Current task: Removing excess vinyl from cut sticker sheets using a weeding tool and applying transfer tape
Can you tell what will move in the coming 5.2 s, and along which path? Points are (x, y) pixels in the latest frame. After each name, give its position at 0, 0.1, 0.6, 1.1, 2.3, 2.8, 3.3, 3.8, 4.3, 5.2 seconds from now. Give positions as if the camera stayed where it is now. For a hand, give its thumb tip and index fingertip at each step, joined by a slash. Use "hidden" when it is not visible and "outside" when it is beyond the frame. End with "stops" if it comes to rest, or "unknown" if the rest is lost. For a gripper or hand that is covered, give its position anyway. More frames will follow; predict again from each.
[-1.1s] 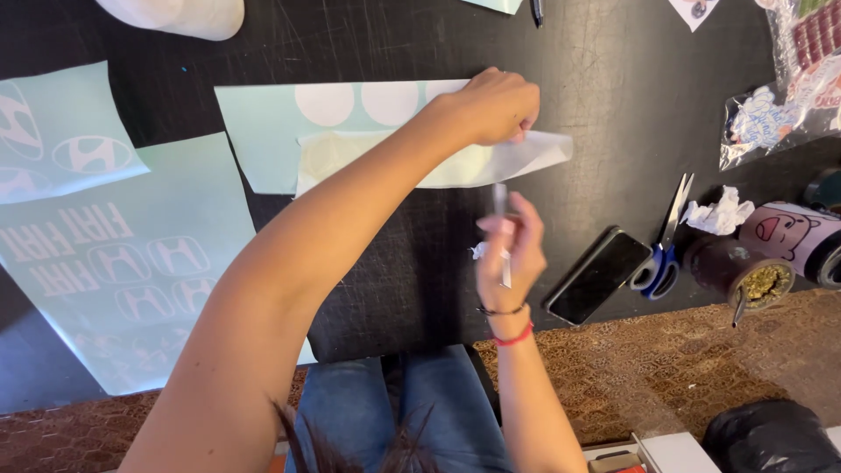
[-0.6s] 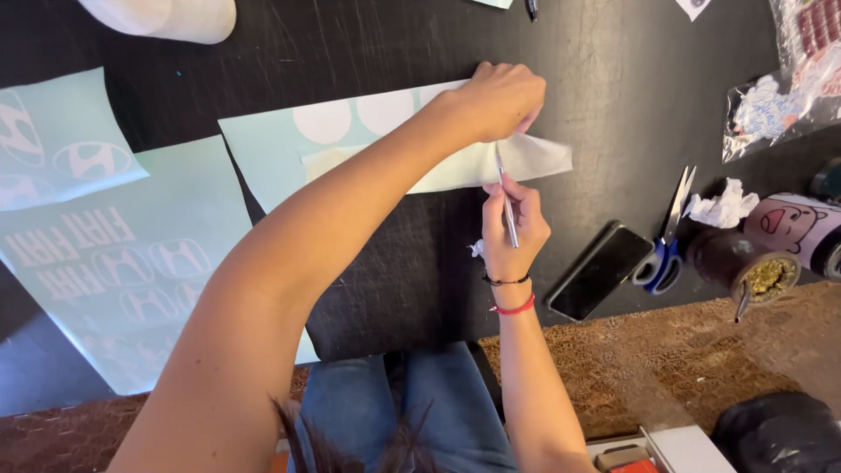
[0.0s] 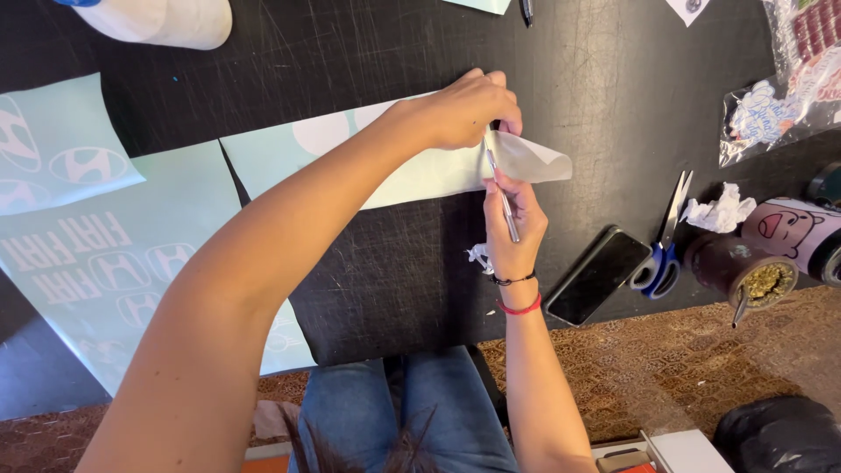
silver craft knife: (503, 194) (506, 193) (507, 193) (504, 195) (581, 163) (648, 155) (558, 102) outside outside outside
short piece of translucent transfer tape: (531, 159) (532, 158) (531, 157) (529, 157) (535, 148) (579, 145) (484, 113) (467, 1) outside outside
dark pen: (527, 12) (527, 12) (527, 12) (527, 12) (527, 12) (527, 12) (527, 12) (527, 12) outside outside
left hand: (466, 114)/(509, 142) (462, 118)/(510, 141) (462, 122)/(506, 146) (483, 130)/(501, 145) (507, 139)/(501, 136) (508, 139)/(525, 99) (477, 82)/(475, 87) outside outside (438, 24)/outside
right hand: (494, 187)/(492, 176) (496, 186)/(495, 175) (499, 186)/(499, 174) (496, 188)/(493, 178) (536, 144)/(567, 154) (596, 125)/(638, 148) (504, 92)/(555, 96) outside outside outside

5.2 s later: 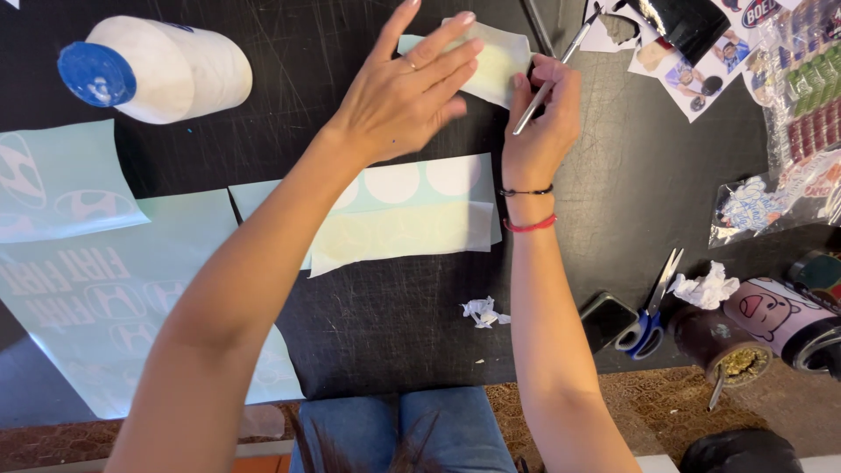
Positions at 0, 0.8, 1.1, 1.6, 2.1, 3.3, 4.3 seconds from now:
silver craft knife: (553, 75) (534, 106) (578, 137) (542, 103) (548, 97) (481, 294) (426, 325)
short piece of translucent transfer tape: (488, 64) (483, 65) (489, 65) (488, 61) (485, 66) (405, 294) (402, 282)
small light blue vinyl decal piece: (473, 60) (475, 65) (480, 66) (477, 61) (476, 65) (402, 295) (391, 285)
left hand: (462, 97)/(468, 62) (440, 115)/(459, 65) (444, 116)/(460, 61) (436, 116)/(450, 72) (434, 126)/(452, 97) (392, 274)/(382, 273) (409, 315)/(411, 293)
right hand: (524, 76)/(535, 73) (512, 106)/(518, 73) (559, 132)/(561, 95) (522, 102)/(510, 69) (537, 103)/(522, 57) (437, 286)/(436, 283) (419, 325)/(412, 303)

